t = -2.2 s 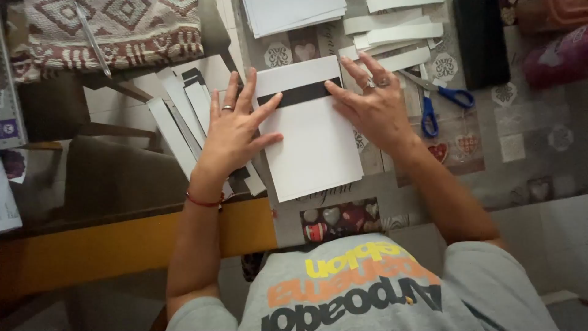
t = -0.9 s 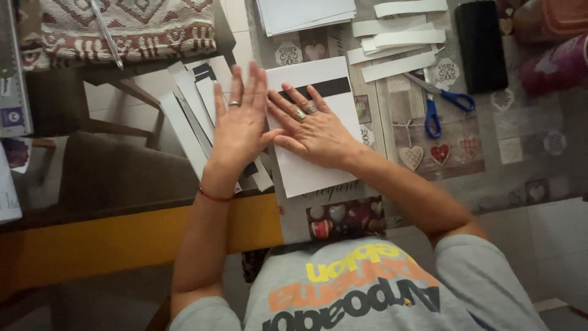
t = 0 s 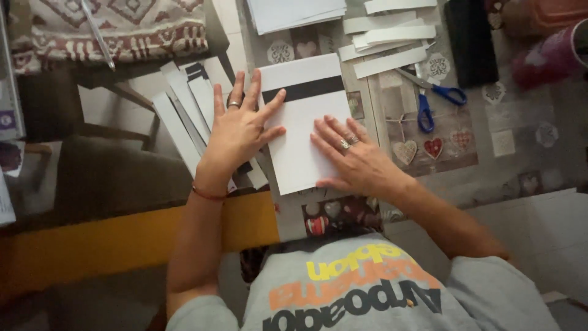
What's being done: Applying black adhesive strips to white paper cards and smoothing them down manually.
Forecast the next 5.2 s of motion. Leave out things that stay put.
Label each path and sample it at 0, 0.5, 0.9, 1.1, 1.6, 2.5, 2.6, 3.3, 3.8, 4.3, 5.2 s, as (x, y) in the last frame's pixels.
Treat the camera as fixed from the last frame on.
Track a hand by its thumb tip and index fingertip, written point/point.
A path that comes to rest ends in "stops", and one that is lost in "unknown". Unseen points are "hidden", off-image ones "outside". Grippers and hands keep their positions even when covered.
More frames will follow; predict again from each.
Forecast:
white card with black stripe: (308, 122) (308, 122) (307, 123) (308, 115) (308, 102) outside outside outside stops
black adhesive strip: (203, 101) (203, 101) (203, 101) (203, 101) (203, 101) (203, 101) (203, 101) (203, 101) (203, 101) (214, 119) (208, 118)
left hand: (287, 130)/(284, 93) (255, 95)/(259, 79) (252, 97)/(258, 75) (247, 96)/(258, 73) (239, 87)/(243, 64) (182, 83)/(174, 67) (187, 91)/(176, 75) (222, 125)/(172, 69) (223, 126)/(173, 71) (221, 126)/(179, 77) (185, 88)/(171, 74)
right hand: (314, 188)/(309, 135) (322, 184)/(317, 143) (321, 181)/(316, 147) (321, 165)/(314, 156) (339, 138)/(331, 129) (297, 19)/(284, 13) (291, 22)/(276, 8) (213, 95)/(199, 71) (199, 75)/(191, 69) stops

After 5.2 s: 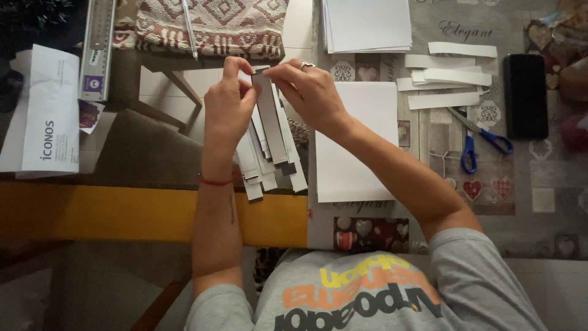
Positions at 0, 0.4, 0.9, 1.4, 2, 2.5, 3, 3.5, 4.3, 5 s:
black adhesive strip: (270, 118) (271, 115) (272, 113) (275, 114) (268, 113) (267, 119) (266, 119) (268, 119) (358, 112) (358, 115)
left hand: (256, 88)/(249, 74) (258, 85)/(250, 79) (260, 84)/(255, 70) (263, 83)/(257, 74) (259, 82)/(250, 62) (262, 85)/(256, 64) (264, 85)/(265, 76) (261, 81)/(257, 77) (324, 107)/(319, 110) (316, 113)/(321, 97)
right hand: (276, 77)/(267, 75) (277, 83)/(267, 75) (276, 80)/(268, 76) (274, 78)/(271, 83) (269, 79)/(271, 82) (274, 83)/(275, 69) (271, 88)/(283, 73) (262, 83)/(269, 69) (397, 109)/(399, 120) (399, 112)/(401, 123)

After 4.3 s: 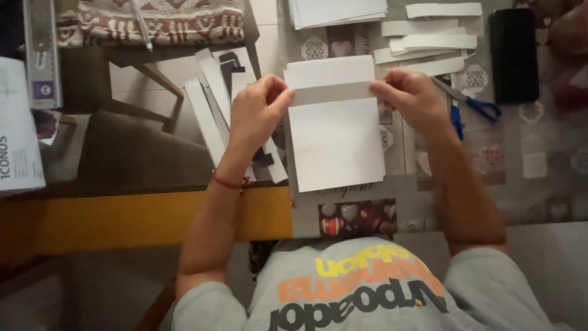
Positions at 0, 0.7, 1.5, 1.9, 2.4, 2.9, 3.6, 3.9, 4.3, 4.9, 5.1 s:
black adhesive strip: (331, 93) (332, 96) (336, 96) (337, 93) (335, 93) (336, 92) (400, 82) (360, 87) (354, 86) (391, 75) (395, 73)
blue-handled scissors: (459, 99) (459, 99) (459, 99) (459, 99) (459, 99) (459, 99) (459, 99) (458, 113) (469, 130) (438, 126) (425, 118)
left hand: (293, 91)/(289, 95) (287, 98)/(290, 80) (336, 192)/(368, 133) (338, 188)/(365, 132) (337, 188)/(357, 139) (354, 159)/(357, 113) (372, 78)/(368, 83) (343, 87)/(343, 88) (340, 87)/(338, 87) (369, 74)/(366, 73) (370, 70)/(368, 74)
right hand: (373, 85)/(376, 97) (377, 88)/(379, 99) (396, 74)/(385, 91) (391, 77)/(384, 93) (383, 81)/(381, 91) (382, 86)/(382, 93) (466, 113)/(487, 104) (471, 136)/(485, 115) (476, 147)/(486, 140) (423, 153)/(421, 135) (408, 152)/(406, 134)

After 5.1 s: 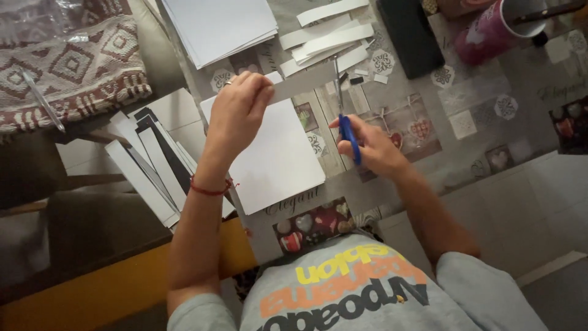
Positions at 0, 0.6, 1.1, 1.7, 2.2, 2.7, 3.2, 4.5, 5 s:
black adhesive strip: (294, 84) (295, 90) (295, 90) (298, 92) (299, 93) (283, 82) (267, 84) (290, 85) (296, 84)
blue-handled scissors: (343, 114) (336, 112) (336, 114) (341, 117) (348, 117) (386, 93) (369, 99) stops
left hand: (270, 88)/(271, 92) (273, 92)/(273, 97) (274, 92)/(275, 97) (279, 93)/(278, 95) (283, 93)/(281, 96) (269, 91)/(269, 93) (255, 95)/(260, 91) (273, 92)/(264, 58) (273, 94)/(262, 58)
right hand: (335, 151)/(333, 132) (329, 147)/(329, 132) (326, 144)/(328, 135) (328, 142)/(334, 141) (333, 138)/(341, 143) (394, 121)/(405, 97) (360, 84)/(371, 52) (260, 74)/(263, 66) (261, 76)/(261, 69)

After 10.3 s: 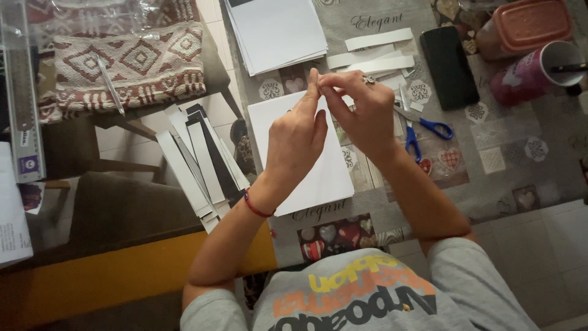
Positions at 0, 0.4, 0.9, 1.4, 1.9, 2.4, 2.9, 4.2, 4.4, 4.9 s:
black adhesive strip: (348, 102) (350, 101) (350, 101) (346, 100) (316, 91) (312, 74) (297, 72) (300, 115) (292, 123) (291, 131)
white backing paper strip: hidden hidden hidden hidden hidden (362, 65) (380, 80) stops
left hand: (318, 115)/(314, 74) (317, 114)/(314, 73) (317, 113)/(315, 72) (319, 113)/(324, 75) (323, 103)/(325, 79) (289, 85)/(290, 85) (283, 81)/(284, 83) (261, 122)/(266, 110) (256, 123)/(258, 126) (258, 128)/(266, 132)
right hand: (323, 87)/(322, 83) (323, 88)/(322, 81) (322, 86)/(322, 82) (330, 88)/(330, 91) (332, 94)/(328, 96) (393, 60)/(388, 63) (436, 63)/(434, 39) (332, 112)/(328, 109) (329, 116)/(325, 118) (323, 114)/(313, 111)

